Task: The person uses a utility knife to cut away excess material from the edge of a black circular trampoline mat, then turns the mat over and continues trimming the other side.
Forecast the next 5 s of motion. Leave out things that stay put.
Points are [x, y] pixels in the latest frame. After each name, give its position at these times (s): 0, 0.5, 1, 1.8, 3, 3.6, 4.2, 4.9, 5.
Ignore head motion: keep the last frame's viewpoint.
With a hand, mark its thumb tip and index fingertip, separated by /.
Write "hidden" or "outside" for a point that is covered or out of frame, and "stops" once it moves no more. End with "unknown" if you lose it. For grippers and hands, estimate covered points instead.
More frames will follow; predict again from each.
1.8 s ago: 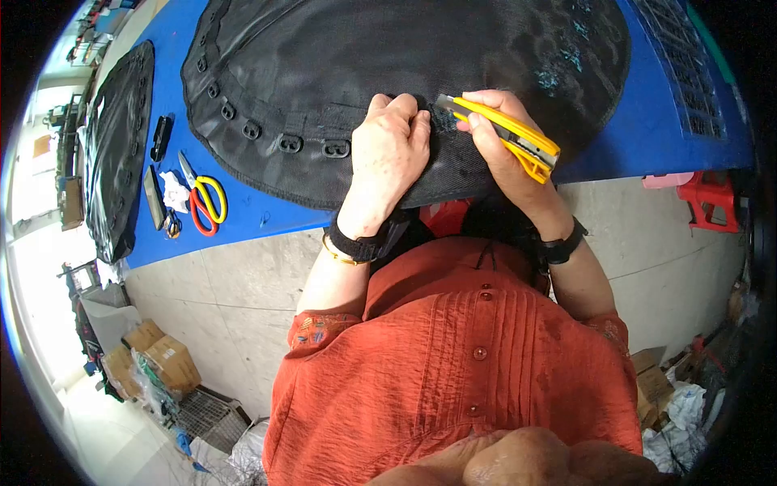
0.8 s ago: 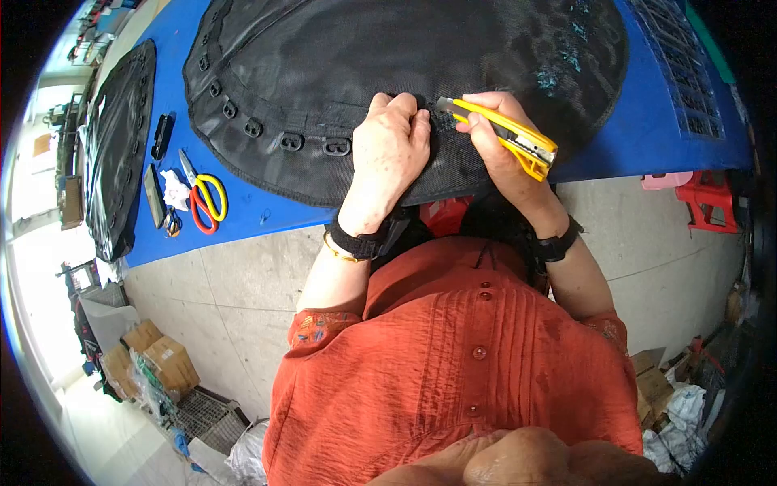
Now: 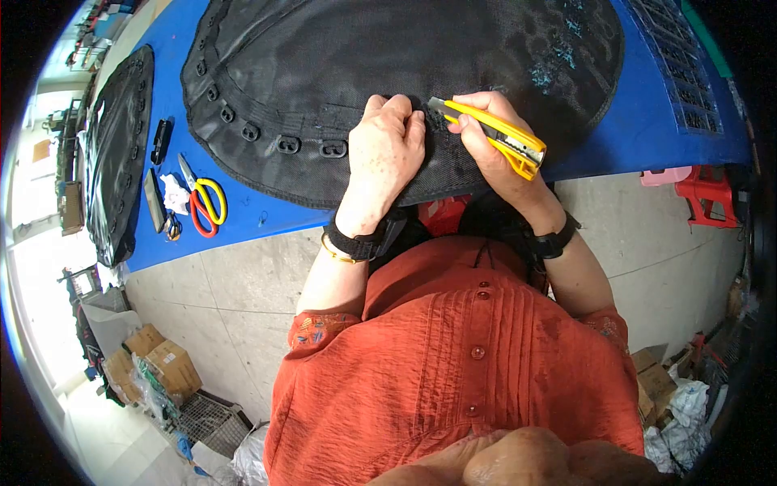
yellow utility knife: [493, 134] [497, 138] [493, 133] [501, 144] [510, 141] [511, 145] [502, 133] [506, 142] [509, 146]
black webbing strap of the trampoline mat: [361, 115] [360, 115] [359, 116] [354, 118] [354, 118] [384, 101] stops
right hand: [462, 120]/[460, 104] [461, 126]/[461, 108] [460, 119]/[459, 102] [466, 129]/[468, 111] [477, 137]/[470, 121] [479, 139]/[473, 122] [471, 124]/[462, 105] [473, 139]/[467, 119] [475, 142]/[469, 123]

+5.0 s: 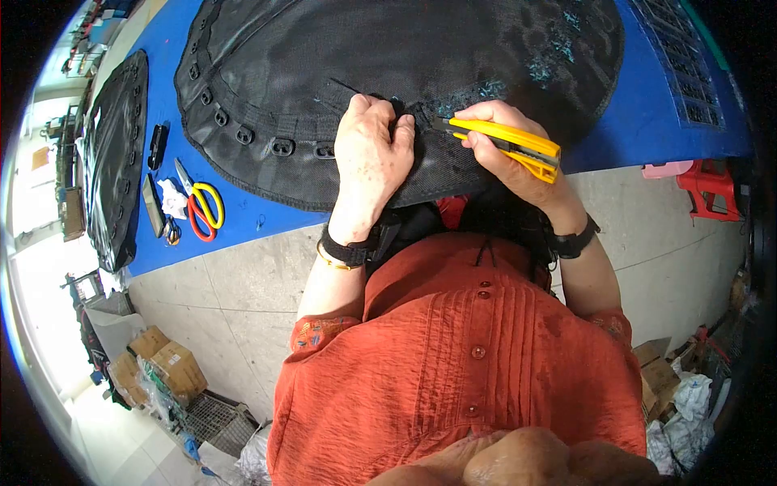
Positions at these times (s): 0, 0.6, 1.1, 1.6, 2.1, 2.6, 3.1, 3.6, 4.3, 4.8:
yellow utility knife: [507, 145] [500, 131] [491, 131] [493, 133] [507, 136] [507, 138] [492, 125] [490, 129] [494, 132] [505, 133]
right hand: [473, 141]/[466, 121] [464, 117]/[459, 102] [455, 118]/[452, 102] [460, 124]/[455, 109] [475, 137]/[467, 122] [471, 134]/[467, 119] [455, 119]/[455, 98] [453, 122]/[453, 104] [461, 126]/[456, 111] [475, 132]/[463, 116]

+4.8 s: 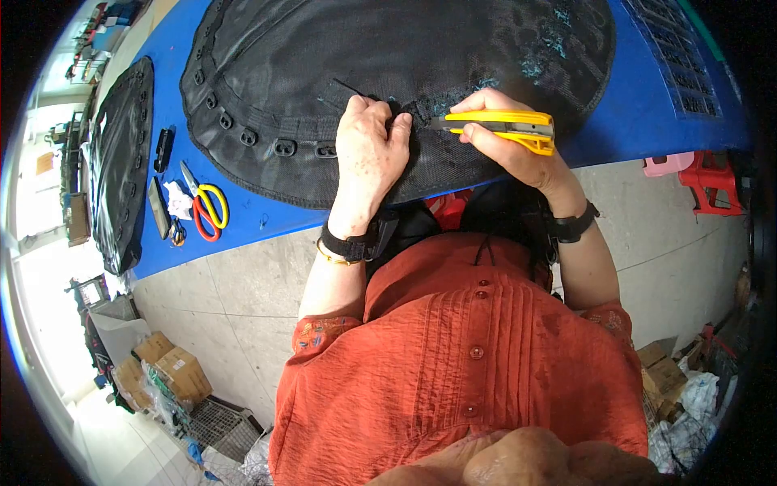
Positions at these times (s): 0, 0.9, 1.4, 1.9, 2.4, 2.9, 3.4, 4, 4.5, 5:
yellow utility knife: [500, 128] [484, 120] [485, 124] [481, 126] [489, 129] [518, 123] [521, 124] stops
right hand: [470, 127]/[458, 112] [446, 114]/[450, 97] [447, 118]/[452, 98] [447, 120]/[448, 102] [453, 122]/[452, 109] [489, 124]/[476, 112] [488, 117]/[485, 104] [488, 117]/[483, 104] [488, 118]/[483, 104] [496, 114]/[487, 99]

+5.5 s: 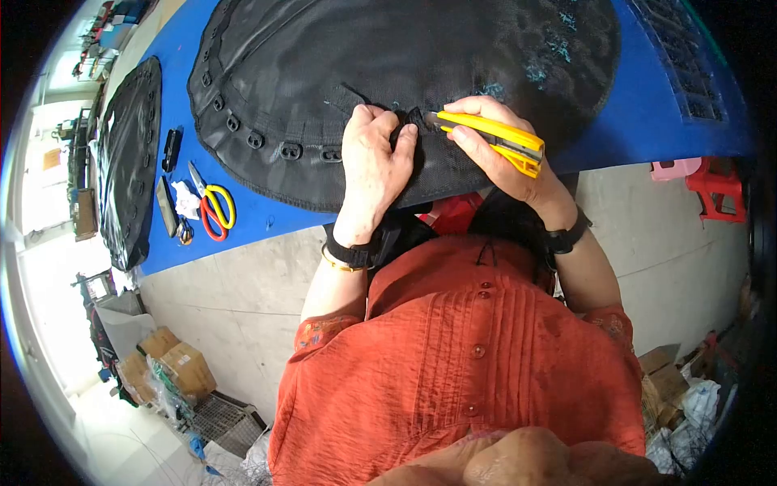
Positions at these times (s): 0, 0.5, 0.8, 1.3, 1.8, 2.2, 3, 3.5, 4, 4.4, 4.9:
yellow utility knife: [490, 137] [490, 139] [492, 141] [493, 142] [498, 141] [505, 142] [484, 134] [502, 134] [485, 124] [482, 126] [481, 129]
right hand: [456, 131]/[454, 113] [460, 136]/[452, 113] [462, 138]/[451, 113] [463, 139]/[452, 113] [468, 138]/[460, 117] [473, 139]/[464, 120] [451, 127]/[447, 108] [468, 131]/[461, 115] [451, 113]/[448, 99] [448, 114]/[447, 103] [447, 119]/[448, 104]

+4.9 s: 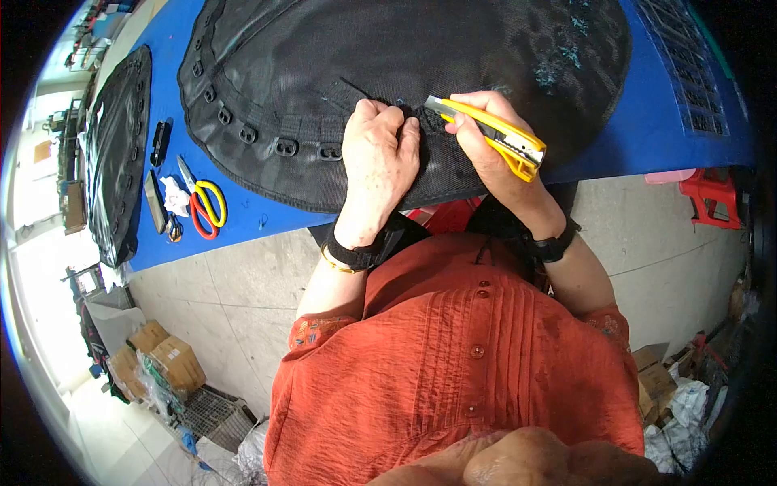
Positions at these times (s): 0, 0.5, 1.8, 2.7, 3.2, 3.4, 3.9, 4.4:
yellow utility knife: [490, 134] [495, 141] [500, 140] [512, 150] [499, 132] [494, 131] [492, 136] [509, 148]
right hand: [456, 121]/[457, 105] [458, 130]/[457, 114] [466, 135]/[461, 113] [480, 147]/[478, 129] [459, 123]/[460, 104] [457, 121]/[460, 102] [458, 128]/[458, 108] [484, 145]/[479, 126]

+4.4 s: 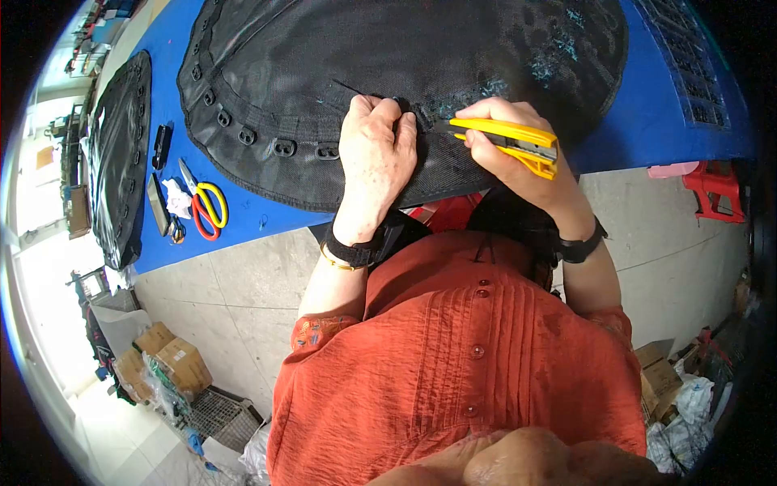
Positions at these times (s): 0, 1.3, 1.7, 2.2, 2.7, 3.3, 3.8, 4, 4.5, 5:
yellow utility knife: [505, 142] [492, 125] [497, 134] [551, 125] [546, 121] stops
black webbing strap of the trampoline mat: [376, 96] [377, 96] [376, 97] [379, 112] [374, 128] [364, 133] [361, 143] [359, 136] [363, 125] [363, 126]
left hand: [411, 115]/[397, 121] [412, 115]/[396, 121] [410, 115]/[395, 120] [396, 132]/[373, 106] [383, 149]/[368, 130] [309, 133]/[295, 133] [314, 161]/[289, 140] [303, 156]/[281, 139] [293, 131]/[283, 131] [292, 135]/[284, 135]
right hand: [479, 139]/[474, 121] [452, 117]/[452, 101] [462, 130]/[459, 115] [523, 105]/[523, 85] [520, 103]/[519, 83] stops

